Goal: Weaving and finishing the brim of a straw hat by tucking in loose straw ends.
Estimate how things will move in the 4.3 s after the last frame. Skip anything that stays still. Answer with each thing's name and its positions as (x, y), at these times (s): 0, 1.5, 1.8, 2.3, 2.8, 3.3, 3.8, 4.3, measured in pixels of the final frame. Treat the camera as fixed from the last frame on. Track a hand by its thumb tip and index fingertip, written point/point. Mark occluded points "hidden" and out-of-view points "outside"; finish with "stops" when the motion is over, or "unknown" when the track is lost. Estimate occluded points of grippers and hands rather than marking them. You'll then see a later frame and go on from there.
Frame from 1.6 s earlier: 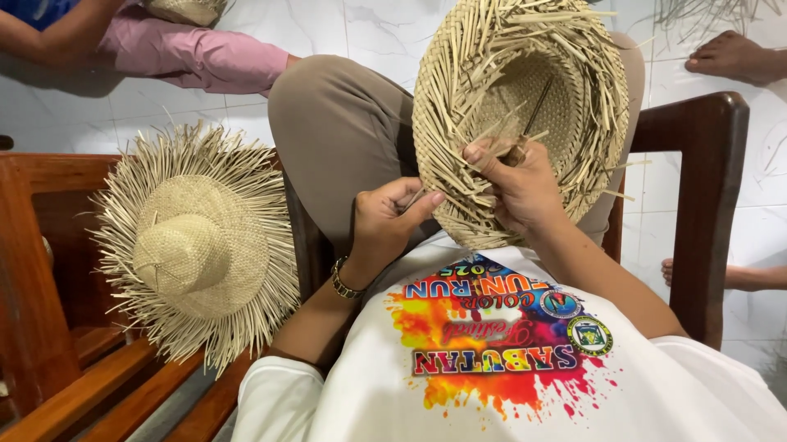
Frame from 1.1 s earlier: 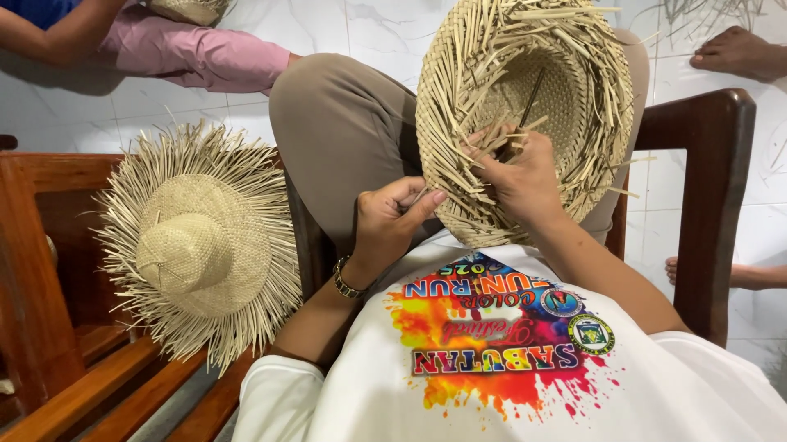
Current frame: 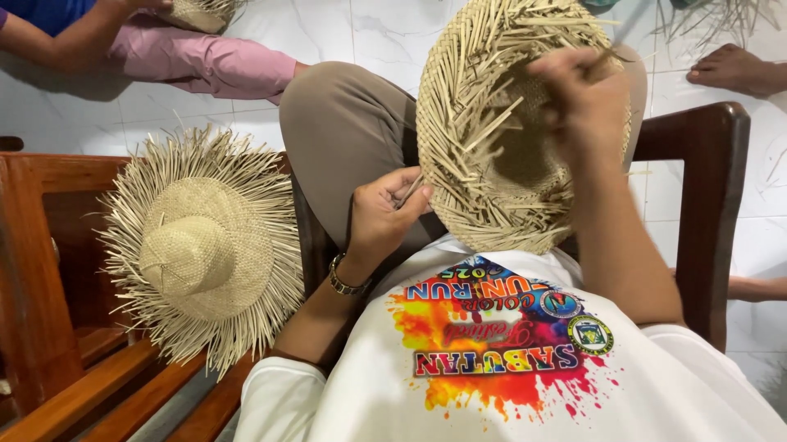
thin metal weaving needle: (599, 63) (490, 222) (483, 203) (487, 192) (470, 196) (469, 200) (465, 198) (462, 200)
left hand: (430, 188)/(428, 172) (431, 196)/(436, 176) (427, 193)/(432, 175) (433, 195)/(438, 177) (437, 194)/(439, 180) (442, 200)/(444, 185) (439, 195)/(445, 186) (432, 193)/(436, 186)
right hand: (532, 60)/(550, 69) (480, 208)/(466, 200) (459, 189)/(463, 182) (465, 198)/(485, 203) (506, 215)/(476, 194) (519, 226)/(479, 207) (508, 223)/(471, 205) (491, 215)/(465, 203)

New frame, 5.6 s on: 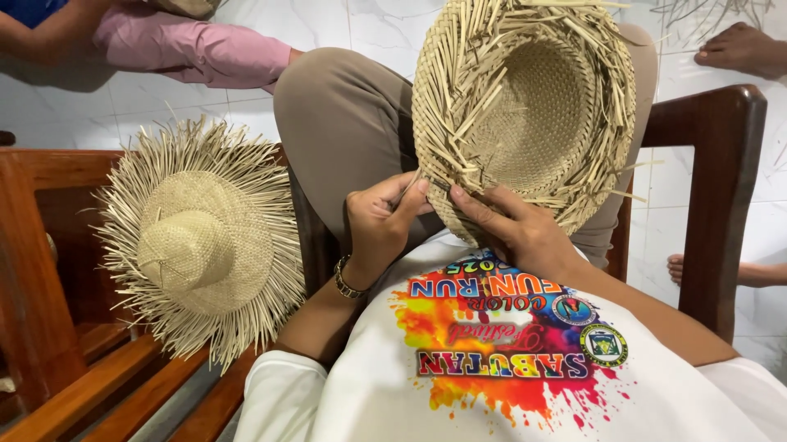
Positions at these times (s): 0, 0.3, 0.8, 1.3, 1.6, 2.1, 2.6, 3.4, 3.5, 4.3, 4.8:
woven straw hat with folded-in brim ends: (524, 118) (527, 118) (522, 115) (522, 113) (523, 113) (529, 112) stops
thin metal weaving needle: (450, 189) (451, 188) (448, 186) (439, 180) (436, 181) (425, 166) (426, 163) (429, 170) (430, 170) (433, 171) (447, 177)
left hand: (424, 181)/(430, 176) (426, 183)/(434, 178) (418, 181)/(432, 181) (424, 184)/(438, 182) (416, 182)/(422, 177) (395, 182)/(405, 170) (370, 180)/(403, 195) (418, 171)/(418, 176) (415, 165)/(415, 170) (418, 164)/(420, 167) (414, 155)/(408, 140)
right hand: (472, 225)/(442, 197) (473, 224)/(447, 197) (476, 210)/(448, 194) (468, 201)/(441, 187) (466, 204)/(436, 187) (464, 192)/(438, 164) (461, 190)/(439, 160) (461, 196)/(441, 167) (461, 197)/(441, 167) (465, 195)/(442, 164) (461, 199)/(438, 174)

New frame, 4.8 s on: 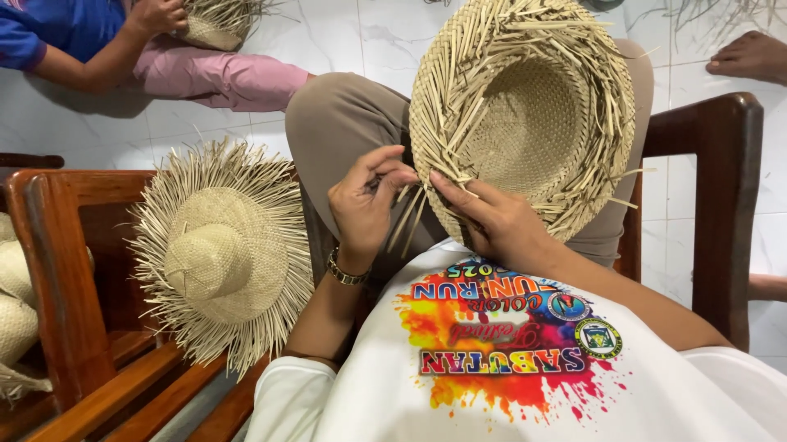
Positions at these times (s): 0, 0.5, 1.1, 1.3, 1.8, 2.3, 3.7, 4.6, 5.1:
woven straw hat with folded-in brim ends: (521, 123) (528, 119) (528, 118) (527, 118) (534, 118) (538, 117) stops
thin metal weaving needle: (442, 185) (455, 190) (459, 204) (462, 209) (478, 218) (499, 229) (565, 233) (504, 189) (494, 201)
left hand: (409, 165)/(403, 151) (408, 185)/(383, 164) (429, 187)/(428, 181) (428, 187)/(424, 180) (433, 189)/(436, 187) (433, 187)/(431, 178) (427, 177)/(430, 175) (443, 195)/(439, 181) (443, 201)/(438, 178)
right hand: (456, 205)/(433, 182) (456, 200)/(447, 175) (466, 205)/(458, 198) (465, 210)/(458, 203) (488, 215)/(478, 214) (502, 230)/(492, 230) (545, 237)/(538, 218) (479, 187)/(490, 186) (519, 219)/(495, 204)

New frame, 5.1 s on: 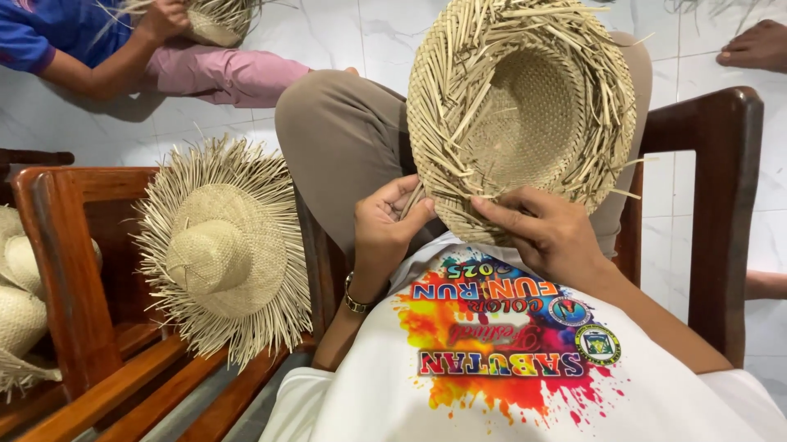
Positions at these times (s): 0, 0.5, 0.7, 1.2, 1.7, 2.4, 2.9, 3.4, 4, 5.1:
thin metal weaving needle: (475, 200) (474, 203) (470, 202) (466, 199) (468, 200) (466, 199) (460, 199) (459, 197) (447, 191) (448, 190)
left hand: (426, 200)/(422, 177) (426, 199)/(424, 176) (428, 197)/(426, 173) (427, 197)/(426, 179) (422, 197)/(422, 179) (427, 197)/(427, 181) (422, 196)/(423, 180) (418, 190)/(426, 183) (418, 197)/(425, 203) (398, 199)/(398, 201)
right hand: (500, 219)/(475, 204) (499, 227)/(475, 209) (490, 222)/(475, 205) (489, 218)/(476, 204) (492, 217)/(475, 202) (487, 215)/(473, 201) (485, 221)/(466, 203) (483, 213)/(466, 201) (473, 208)/(453, 195) (461, 201)/(460, 189)

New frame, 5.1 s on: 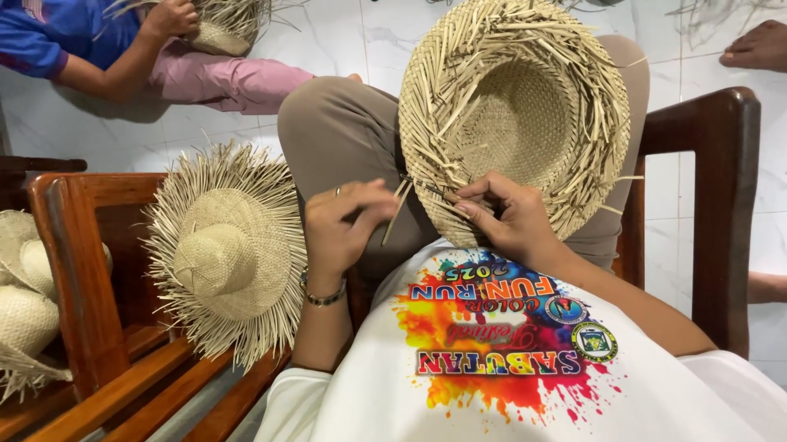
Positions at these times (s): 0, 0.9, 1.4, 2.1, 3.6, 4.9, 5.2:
woven straw hat with folded-in brim ends: (514, 123) (515, 124) (513, 123) (510, 123) (502, 115) (459, 148) (461, 142)
thin metal weaving needle: (448, 194) (444, 195) (444, 196) (446, 194) (475, 183) (466, 177) (461, 176)
left hand: (396, 203)/(397, 205) (404, 176)/(404, 180) (396, 170)/(387, 164) (411, 183)/(408, 178) (408, 182)/(402, 170) (399, 186)/(398, 176) (399, 182)/(399, 173)
right hand: (460, 204)/(459, 193) (458, 206)/(458, 194) (454, 207)/(453, 196) (458, 208)/(450, 199) (457, 204)/(454, 194) (433, 197)/(443, 202) (437, 192)/(449, 202)

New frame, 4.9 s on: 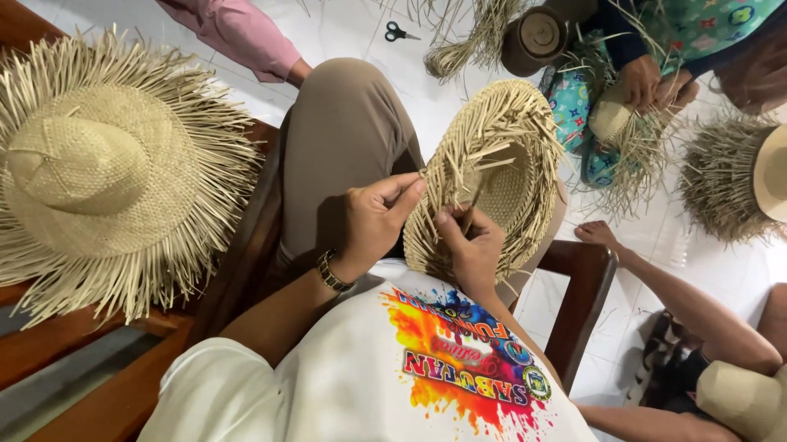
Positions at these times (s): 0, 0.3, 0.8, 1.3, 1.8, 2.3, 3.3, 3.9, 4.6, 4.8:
thin metal weaving needle: (472, 209) (464, 206) (466, 207) (471, 217) (465, 232) (459, 246) (460, 231) stops
left hand: (421, 186)/(423, 178) (423, 183)/(425, 175) (422, 177)/(426, 169) (414, 204)/(421, 187) (418, 202)/(423, 197) (414, 208)/(417, 203) (421, 207)/(428, 201) (424, 200)/(426, 197) stops
right hand: (437, 212)/(439, 220) (437, 210)/(442, 223) (438, 218)/(441, 223) (472, 222)/(466, 198) (520, 253)/(533, 227) (463, 254)/(460, 237) (464, 254)/(464, 236) (458, 256)/(462, 228) (462, 253)/(465, 235) (462, 254)/(465, 236)

